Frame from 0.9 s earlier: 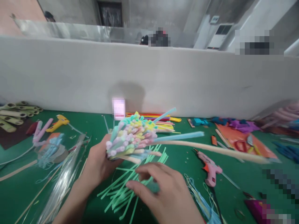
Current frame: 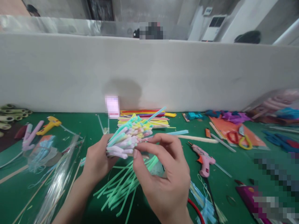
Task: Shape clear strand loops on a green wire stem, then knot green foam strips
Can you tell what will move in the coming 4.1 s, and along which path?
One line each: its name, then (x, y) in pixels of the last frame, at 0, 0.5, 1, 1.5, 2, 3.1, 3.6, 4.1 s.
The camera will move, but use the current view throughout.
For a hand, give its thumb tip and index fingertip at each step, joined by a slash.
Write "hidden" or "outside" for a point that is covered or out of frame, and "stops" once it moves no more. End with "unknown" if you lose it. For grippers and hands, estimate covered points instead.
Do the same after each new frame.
right hand: (141, 150)/(137, 147) (140, 146)/(141, 144) (148, 144)/(148, 144) (149, 143)/(145, 141) (138, 145)/(139, 134) (135, 148)/(132, 146) (140, 147)/(135, 146) (167, 139)/(168, 139)

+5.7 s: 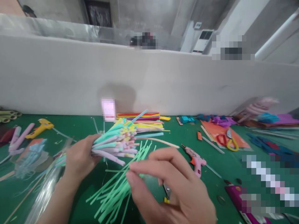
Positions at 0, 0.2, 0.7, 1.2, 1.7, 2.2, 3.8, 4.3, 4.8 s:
bundle of pastel multicolored pipe cleaners: (105, 144) (105, 147) (106, 146) (105, 146) (91, 136) (96, 140) (99, 154) stops
single green pipe cleaner: hidden hidden hidden (138, 149) (118, 189) (126, 179) hidden hidden hidden
left hand: (100, 144)/(99, 137) (102, 146)/(103, 139) (100, 148)/(106, 140) (100, 146)/(104, 138) (92, 140)/(84, 132) (90, 144)/(92, 133) (87, 146)/(89, 141) (89, 148)/(94, 141) (91, 148)/(95, 139)

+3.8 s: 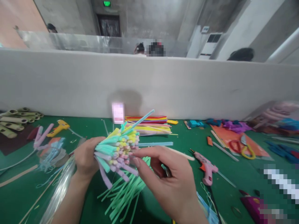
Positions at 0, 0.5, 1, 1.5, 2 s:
left hand: (102, 145)/(103, 140) (105, 146)/(109, 140) stops
right hand: (135, 160)/(131, 157) (135, 157)/(132, 158) (132, 162)/(129, 160) (133, 166)/(125, 162) (138, 160)/(132, 160)

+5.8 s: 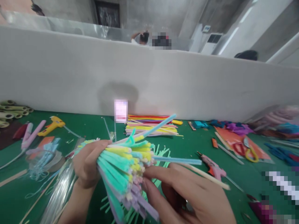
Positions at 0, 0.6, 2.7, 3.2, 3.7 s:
bundle of pastel multicolored pipe cleaners: (117, 167) (119, 167) (120, 167) (114, 160) (115, 177)

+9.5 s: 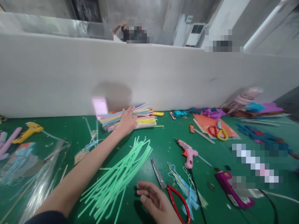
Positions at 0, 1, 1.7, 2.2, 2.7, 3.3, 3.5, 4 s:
bunch of green pipe cleaners: (119, 179) (123, 172) (146, 196) (167, 193) (128, 194) (126, 190) (128, 189) (141, 188)
left hand: (138, 125)/(138, 118) (129, 175)/(128, 172) outside outside (142, 179)/(142, 181) (128, 177)/(131, 164) (130, 178)/(132, 165) (130, 176)/(132, 181)
right hand: (141, 194)/(138, 185) (136, 170)/(133, 164) (168, 148)/(180, 174) (196, 148)/(207, 174) (136, 173)/(135, 163) (143, 163)/(141, 167) (143, 165)/(139, 166) (131, 182)/(130, 178)

